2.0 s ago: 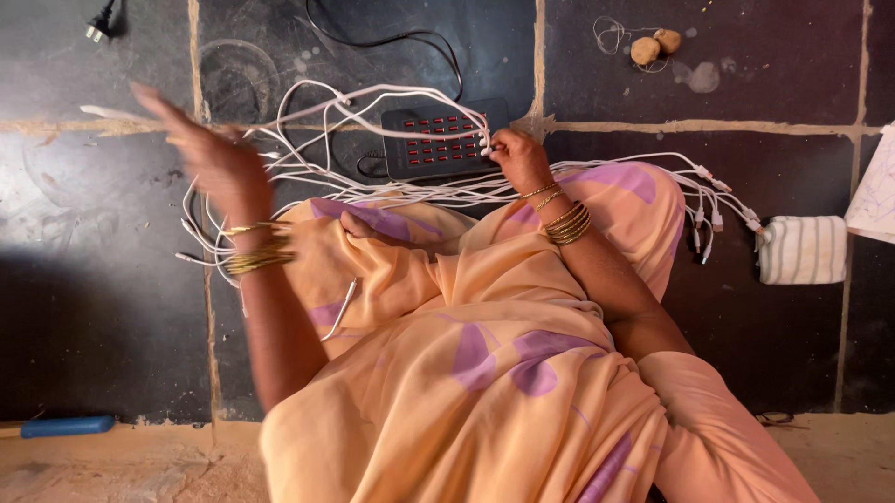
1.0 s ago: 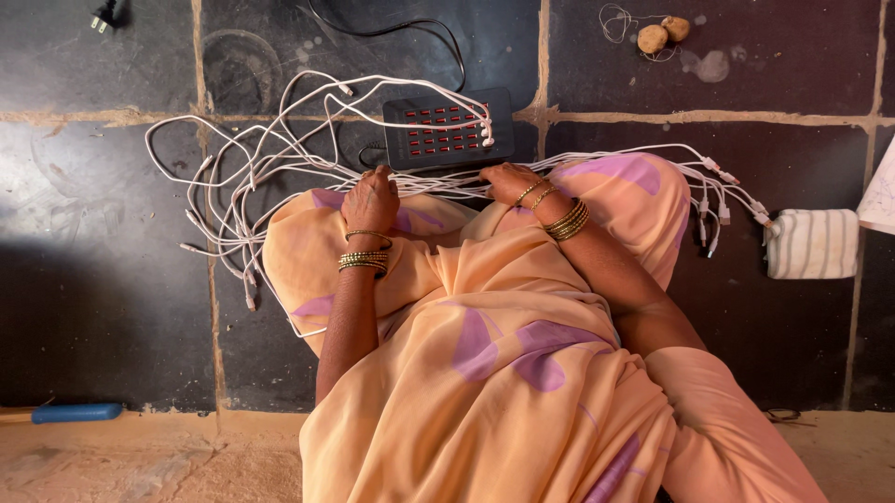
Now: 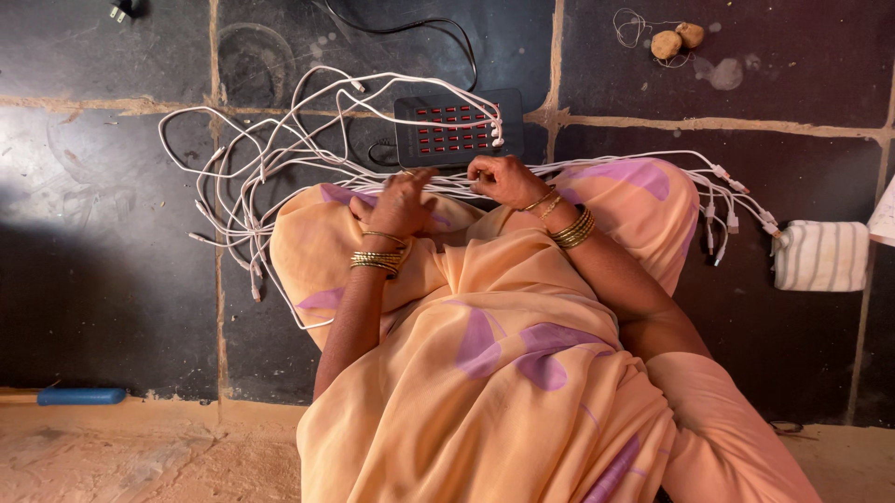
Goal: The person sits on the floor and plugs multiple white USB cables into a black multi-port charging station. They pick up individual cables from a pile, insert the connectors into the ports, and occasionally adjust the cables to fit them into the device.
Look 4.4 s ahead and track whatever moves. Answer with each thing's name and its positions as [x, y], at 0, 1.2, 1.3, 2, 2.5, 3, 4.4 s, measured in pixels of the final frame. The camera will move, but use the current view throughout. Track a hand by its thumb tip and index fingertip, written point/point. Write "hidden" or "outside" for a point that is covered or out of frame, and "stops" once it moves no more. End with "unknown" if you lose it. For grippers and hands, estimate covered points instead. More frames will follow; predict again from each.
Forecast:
white USB cable: [442, 176] [310, 107] [307, 112] [298, 126] [301, 138] [301, 139] [132, 193]
left hand: [433, 201]/[435, 171] [252, 233]/[240, 222] [255, 236]/[242, 223] [286, 241]/[273, 227] [297, 243]/[283, 228] [301, 243]/[285, 228] [39, 314]/[29, 286]
right hand: [478, 187]/[477, 180] [514, 149]/[510, 148] [510, 148]/[507, 145] [481, 139]/[481, 133] [478, 135]/[477, 131] [479, 134]/[480, 132] [479, 174]/[481, 170]

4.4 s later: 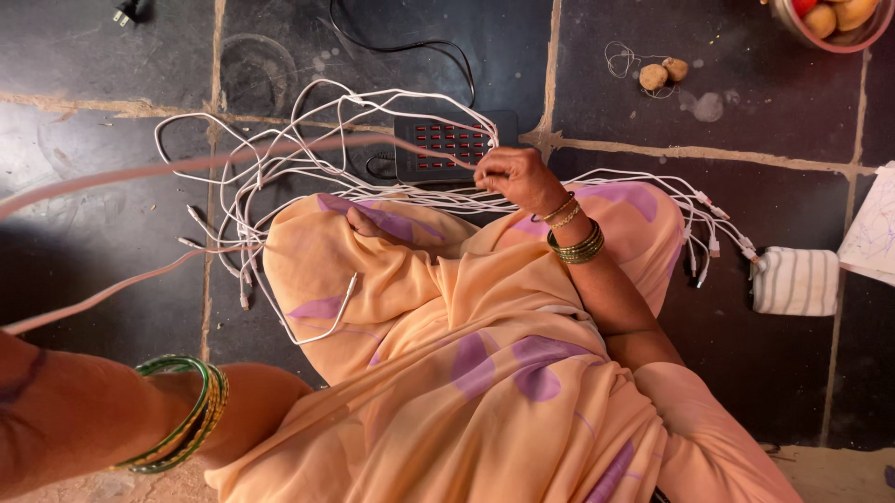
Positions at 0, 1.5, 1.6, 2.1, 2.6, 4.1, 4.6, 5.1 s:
white USB cable: [140, 170] [373, 112] [372, 110] [368, 104] [371, 93] [322, 11] stops
left hand: [39, 283]/[30, 253] [327, 152]/[305, 113] [325, 151]/[302, 112] [327, 146]/[301, 113] [334, 146]/[307, 107] [426, 203]/[431, 188] [435, 216]/[436, 188] [442, 220]/[449, 190]
right hand: [478, 181]/[480, 177] [476, 150]/[481, 147] [476, 150]/[482, 148] [477, 149]/[482, 147] [474, 152]/[479, 149] [507, 197]/[504, 188] [485, 192]/[486, 196] [476, 203]/[474, 201]

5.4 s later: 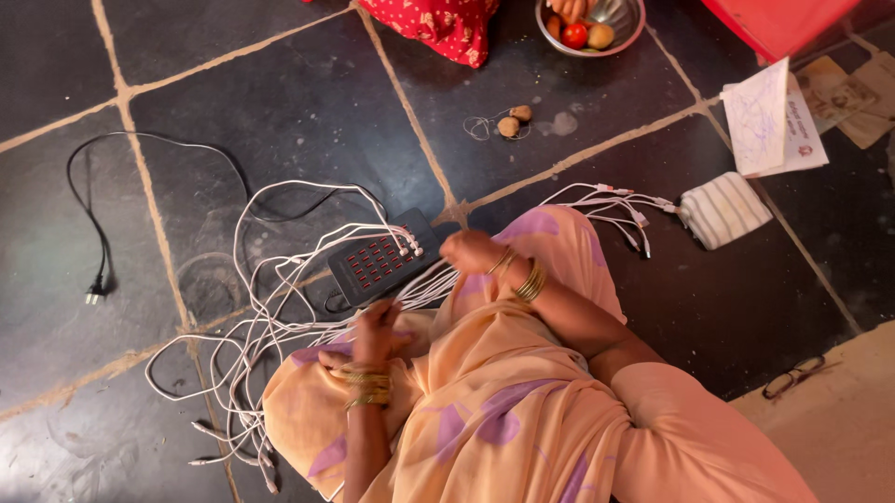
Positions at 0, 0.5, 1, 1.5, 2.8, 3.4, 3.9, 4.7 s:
white USB cable: [417, 279] [375, 283] [290, 336] [249, 485] [322, 424] [329, 412] [326, 403] [160, 398]
left hand: [399, 308]/[396, 303] [313, 327]/[306, 326] [178, 413]/[171, 411] outside [280, 435]/[254, 416] [276, 419]/[254, 406] [277, 412]/[260, 401] [172, 364]/[118, 356]
right hand: [454, 257]/[455, 259] [477, 223]/[484, 223] [428, 228]/[435, 226] [445, 202]/[441, 203] [402, 246]/[406, 242] [399, 250]/[404, 246] [399, 251]/[403, 250] [457, 267]/[455, 270]

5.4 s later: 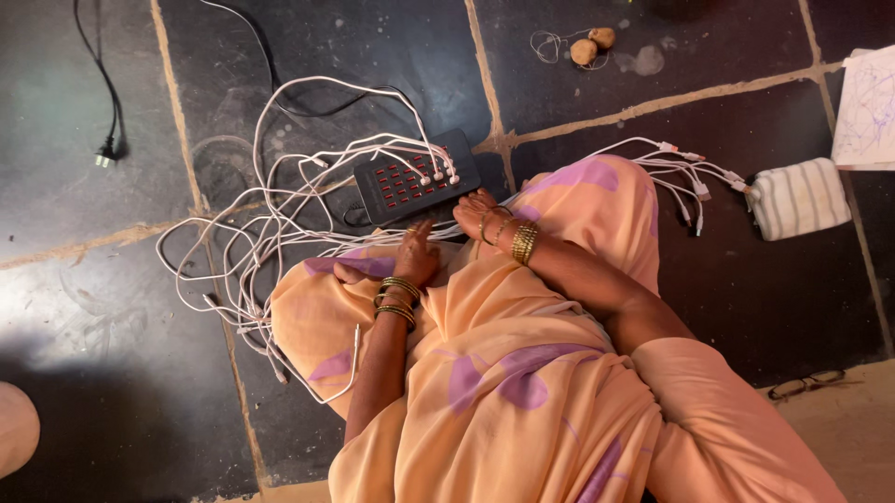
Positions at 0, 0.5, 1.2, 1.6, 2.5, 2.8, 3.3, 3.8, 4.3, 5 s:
white USB cable: [441, 231] [459, 193] [416, 194] [385, 217] [299, 202] [286, 195] [263, 242] [261, 243] [266, 239] [148, 218]
left hand: [435, 249]/[432, 221] [413, 232]/[412, 226] [278, 256]/[280, 251] [229, 276]/[212, 265] [282, 273]/[241, 258] [253, 291]/[208, 282] [267, 296]/[220, 299] [279, 296]/[229, 291] [290, 291]/[240, 280] [169, 263]/[102, 276]
right hand: [470, 222]/[464, 218] [564, 151]/[560, 150] [607, 119]/[606, 109] [611, 123]/[610, 115] [496, 129]/[487, 134] [483, 143]/[478, 145] [466, 187]/[467, 183] [447, 192]/[447, 185] stops

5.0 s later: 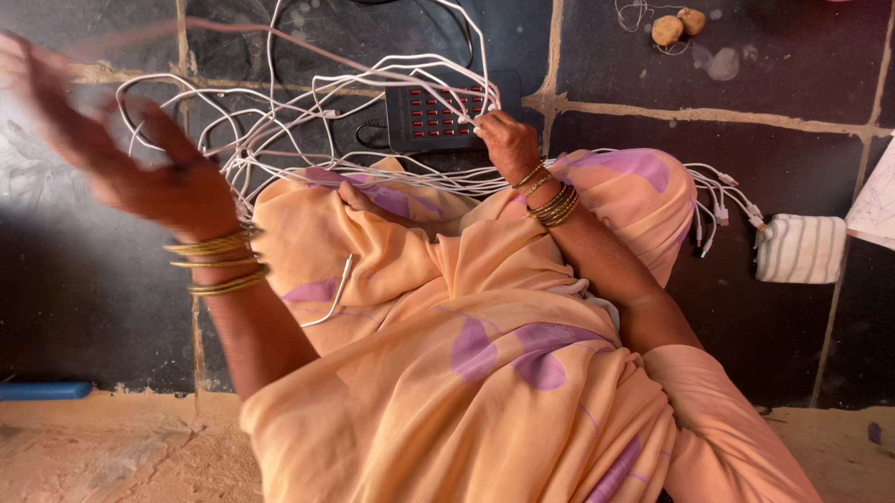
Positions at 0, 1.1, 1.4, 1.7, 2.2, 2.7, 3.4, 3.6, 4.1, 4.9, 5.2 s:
white USB cable: [126, 39] [244, 143] [244, 143] [244, 143] hidden hidden hidden hidden hidden hidden hidden
white USB cable: hidden [435, 181] [444, 184] [434, 149] [348, 178] [283, 196] [210, 194] [181, 180] [143, 163] [140, 174] [144, 174]
left hand: [150, 107]/[62, 94] [416, 188]/[410, 155] [430, 192]/[423, 181] [383, 177]/[378, 176] [166, 243]/[178, 241] [172, 239]/[185, 235] [164, 229]/[187, 233] [142, 236]/[176, 242] [126, 260]/[162, 262] [136, 251]/[133, 231] [142, 245]/[139, 226]
right hand: [477, 131]/[478, 123] [468, 184]/[461, 179] [472, 179]/[469, 177] [579, 109]/[580, 107] [658, 80]/[664, 78] [562, 109]/[553, 111] [517, 131]/[515, 131] [513, 130]/[510, 134] [489, 156]/[486, 149] [473, 129]/[474, 128] [468, 130]/[475, 132]

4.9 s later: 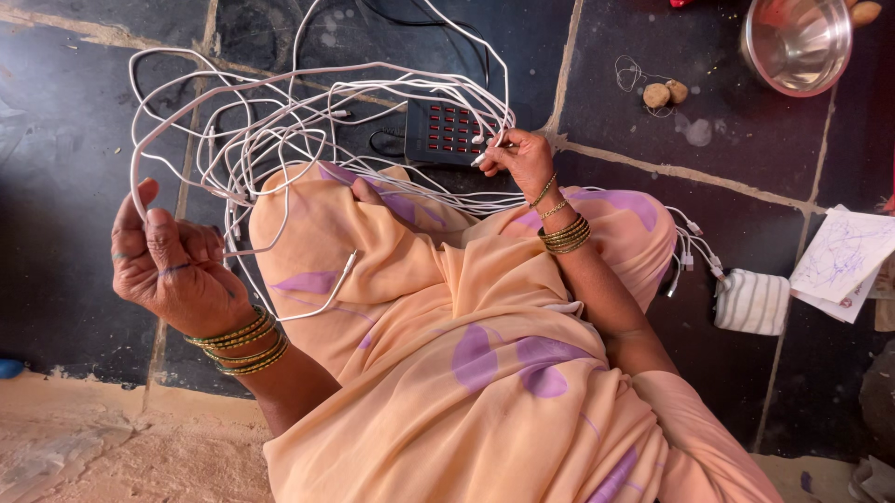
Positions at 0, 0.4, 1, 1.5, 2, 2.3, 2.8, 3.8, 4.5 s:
white USB cable: [154, 133] [156, 134] [161, 143] [171, 142] [180, 131] outside [164, 38] [177, 83] [177, 83]
white USB cable: hidden hidden hidden hidden hidden hidden [448, 195] [461, 186] [487, 135]
left hand: [152, 211]/[150, 190] [160, 206]/[158, 185] [166, 208]/[166, 191] [181, 205]/[180, 187] [191, 198]/[178, 175] [156, 108]/[103, 50] unknown
right hand: [487, 149]/[488, 148] [482, 149]/[489, 152] [478, 149]/[485, 148] [477, 149]/[478, 146] [472, 149]/[476, 150] [509, 146]/[508, 138] [488, 200]/[476, 190] [482, 193]/[483, 185] [642, 132]/[648, 134]

